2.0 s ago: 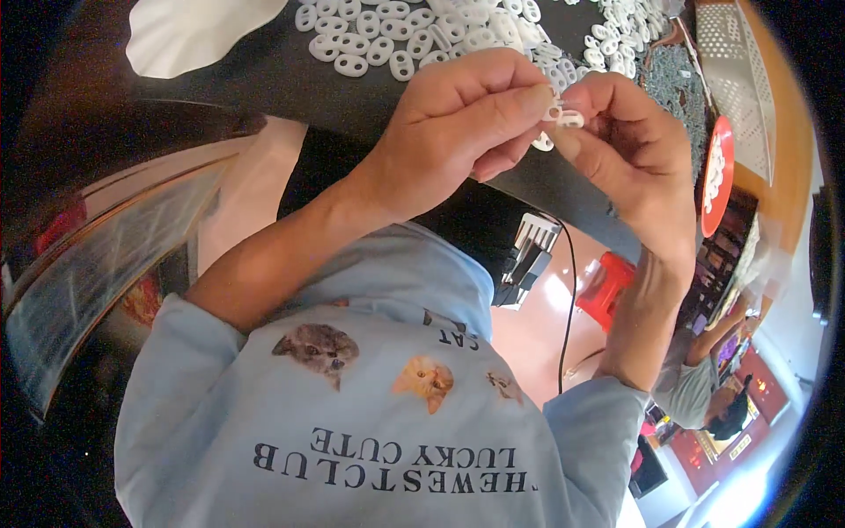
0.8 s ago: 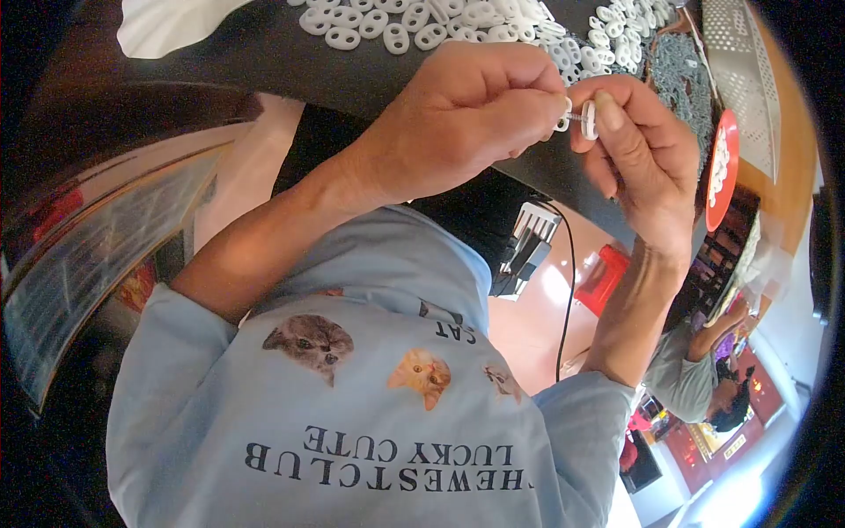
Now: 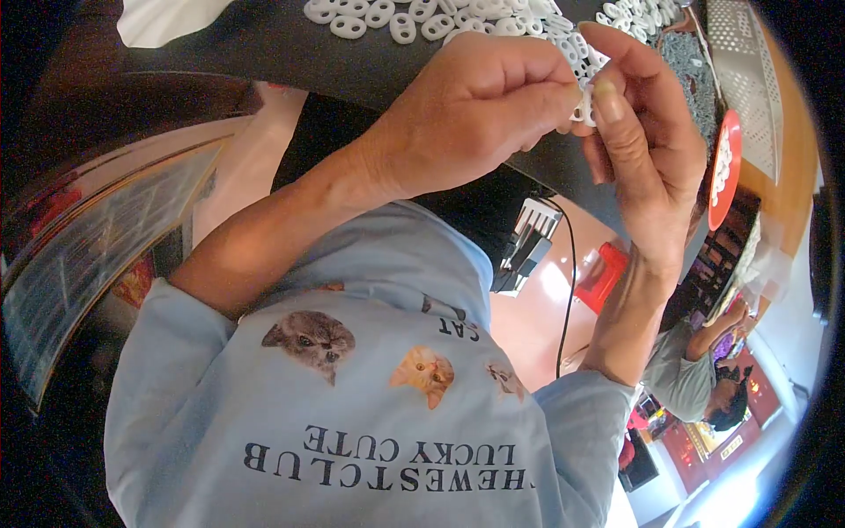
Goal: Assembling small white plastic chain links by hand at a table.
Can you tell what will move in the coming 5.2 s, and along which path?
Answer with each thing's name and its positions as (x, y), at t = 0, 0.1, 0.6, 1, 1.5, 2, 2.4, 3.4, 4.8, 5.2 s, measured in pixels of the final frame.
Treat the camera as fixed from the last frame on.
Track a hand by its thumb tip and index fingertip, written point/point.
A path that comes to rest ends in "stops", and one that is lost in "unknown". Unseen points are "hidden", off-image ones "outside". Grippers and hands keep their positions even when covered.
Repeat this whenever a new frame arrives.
white oval two-hole link: (589, 107) (588, 105) (592, 97) (588, 98) (588, 99) (587, 101) (588, 105) outside hidden hidden
left hand: (577, 104)/(563, 130) (575, 105)/(561, 134) (569, 92)/(560, 121) (563, 90)/(554, 125) (567, 95)/(558, 127) (564, 94)/(562, 125) (560, 94)/(563, 123) (561, 96)/(553, 120) (556, 97)/(555, 118) (554, 102)/(547, 124)
right hand: (607, 86)/(589, 31) (606, 85)/(589, 31) (621, 89)/(591, 94) (602, 89)/(593, 113) (609, 90)/(584, 105) (610, 91)/(587, 117) (607, 92)/(587, 120) outside (627, 48)/(622, 21) (629, 35)/(624, 10)

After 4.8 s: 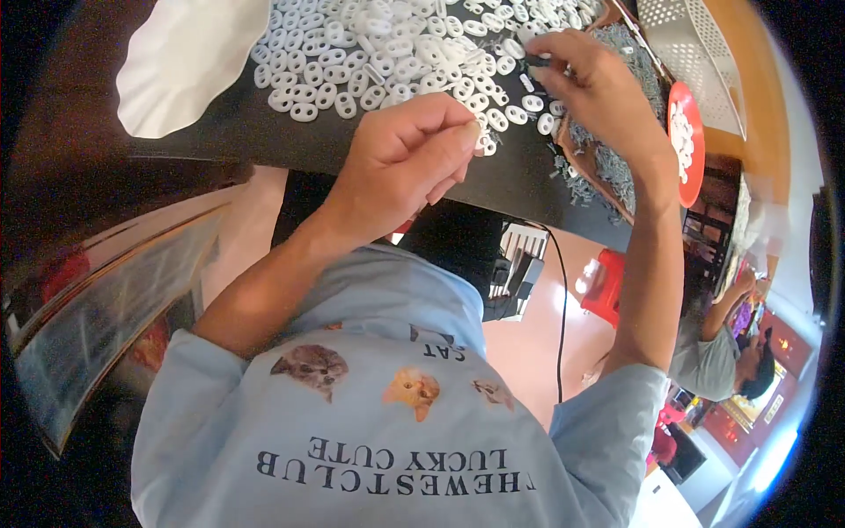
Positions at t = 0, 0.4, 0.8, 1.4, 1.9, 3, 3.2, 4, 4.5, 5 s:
white plastic clip insert: (481, 139) (483, 138) (485, 137) (482, 138) (479, 135) (477, 121) (476, 118) (475, 131) (482, 132) (481, 139)
right hand: (548, 64)/(539, 39) (548, 50)/(539, 28) (557, 75)/(557, 64) (556, 51)/(562, 51) (537, 55)/(552, 65) (496, 95)/(494, 107) (498, 100)/(499, 114) (487, 109)/(498, 127) (502, 122)/(501, 131) (490, 121)/(505, 131)

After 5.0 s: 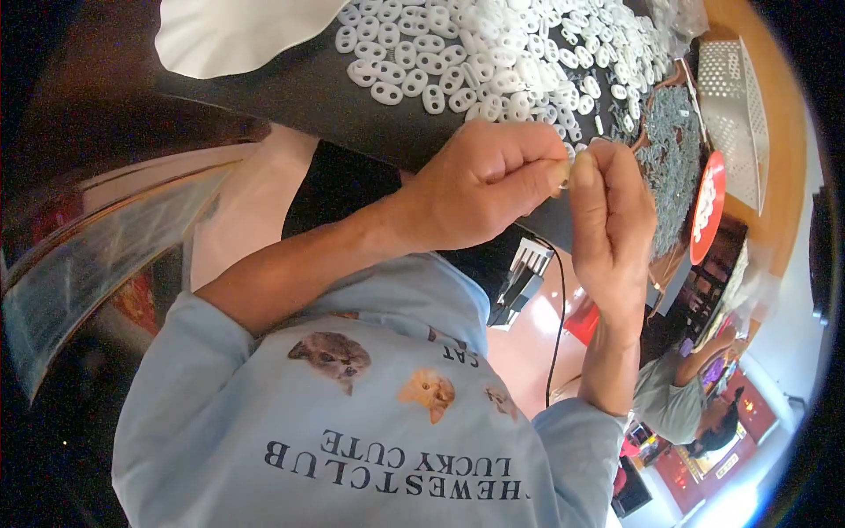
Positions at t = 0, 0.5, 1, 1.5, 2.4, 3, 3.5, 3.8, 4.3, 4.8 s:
white plastic clip insert: (566, 178) (564, 166) (567, 166) (570, 162) (564, 147) (558, 150) (549, 146) (550, 146) (547, 156) (548, 179)
white oval two-hole link: hidden hidden hidden (520, 33) hidden hidden (569, 148) (559, 159) (563, 164) (559, 185)
small gray metal spring: hidden (580, 166) (579, 167) (579, 159) (578, 143) (570, 144) (562, 142) (560, 146) (558, 152) (564, 170)
left hand: (562, 176)/(556, 193) (562, 159)/(554, 186) (560, 159)/(554, 189) (562, 155)/(556, 180) (546, 137)/(557, 159) (541, 134)/(552, 158) (531, 129)/(545, 154) (531, 130)/(544, 154) (530, 136)/(542, 159) (537, 161)/(541, 183)
right hand: (578, 163)/(584, 174) (604, 151)/(577, 166) (593, 152)/(581, 156) (532, 41)/(522, 19) (569, 150)/(550, 138) (569, 156)/(548, 144) (581, 154)/(569, 134) (558, 169)/(551, 145) (578, 168)/(566, 146) (580, 176)/(558, 179)

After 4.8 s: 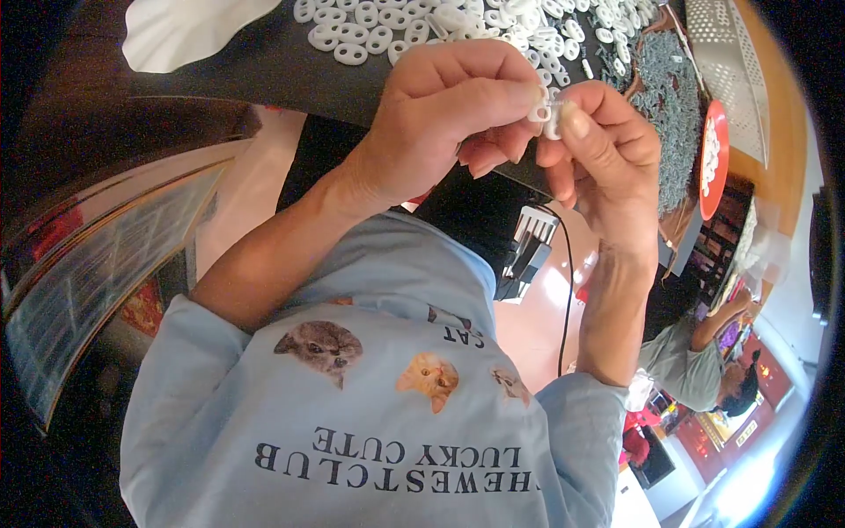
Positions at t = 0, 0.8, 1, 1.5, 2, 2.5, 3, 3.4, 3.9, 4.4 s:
white plastic clip insert: (540, 110) (554, 130) (555, 128) (560, 126) (563, 115) (561, 101) (564, 122) (566, 127) stops
white oval two-hole link: (554, 120) (584, 128) (581, 127) (574, 122) (573, 111) (576, 96) (577, 113) (577, 119) stops
small gray metal spring: (556, 99) (568, 128) (567, 128) hidden hidden hidden hidden hidden hidden hidden
left hand: (525, 90)/(533, 116) (548, 120)/(544, 140) (549, 118)/(543, 141) (553, 117)/(549, 137) (556, 103)/(552, 131) (551, 87)/(558, 117) (561, 89)/(565, 115) (568, 107)/(565, 121) (564, 107)/(556, 127) (567, 108)/(552, 131)
right hand: (576, 106)/(553, 115) (597, 106)/(583, 119) (594, 106)/(579, 122) (584, 101)/(573, 121) (582, 90)/(571, 108) (552, 121)/(565, 88) (545, 137)/(569, 96) (546, 142)/(576, 105) (556, 139)/(573, 109) (545, 148)/(568, 103)

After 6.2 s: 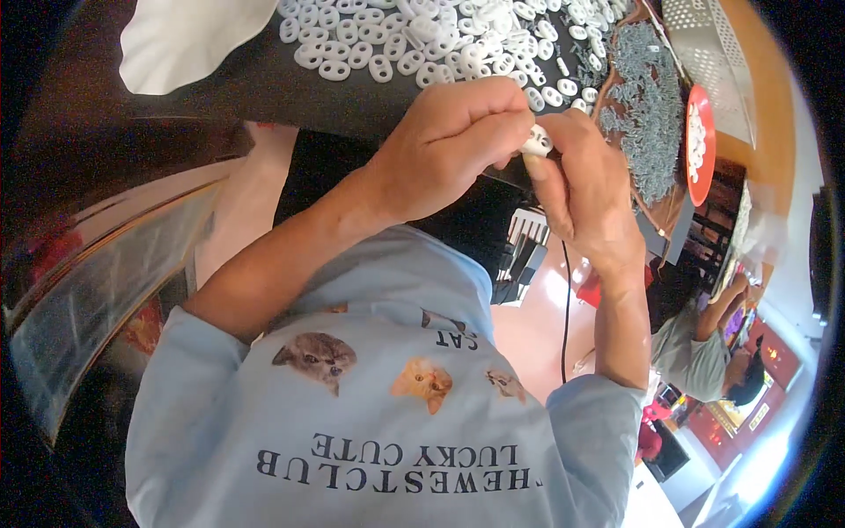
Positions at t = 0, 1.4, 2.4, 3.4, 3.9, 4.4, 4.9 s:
left hand: (524, 127)/(513, 151) (541, 145)/(514, 162) unknown
right hand: (529, 158)/(540, 129) (560, 2)/outside outside (543, 120)/(556, 116) (549, 128)/(562, 128) (524, 143)/(549, 117) (537, 135)/(546, 128)

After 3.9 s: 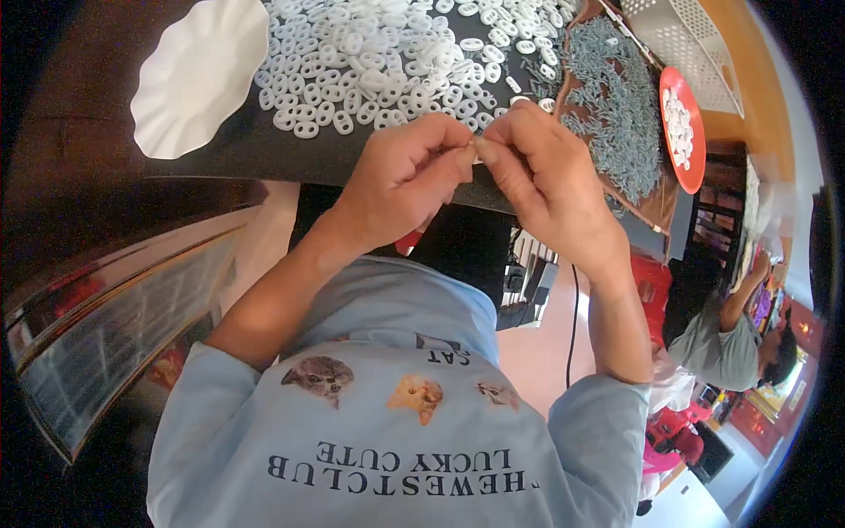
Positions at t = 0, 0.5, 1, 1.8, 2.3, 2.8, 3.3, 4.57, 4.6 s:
white plastic clip insert: (475, 153) (456, 152) (466, 151) (469, 150) (470, 156) (472, 163) (466, 153) (465, 136) (465, 136)
left hand: (464, 155)/(467, 159) (445, 132)/(454, 152) (459, 157)/(459, 169) (458, 149)/(461, 167) (460, 153)/(464, 165) (457, 159)/(461, 165) (455, 150)/(459, 153) (457, 136)/(465, 140) (457, 135)/(464, 140)
right hand: (489, 149)/(503, 146) (468, 168)/(483, 139) (482, 158)/(490, 150) (608, 122)/(609, 108) (485, 149)/(496, 147) (607, 84)/(601, 66) (613, 99)/(611, 91) (494, 130)/(495, 115) (493, 129)/(494, 113)

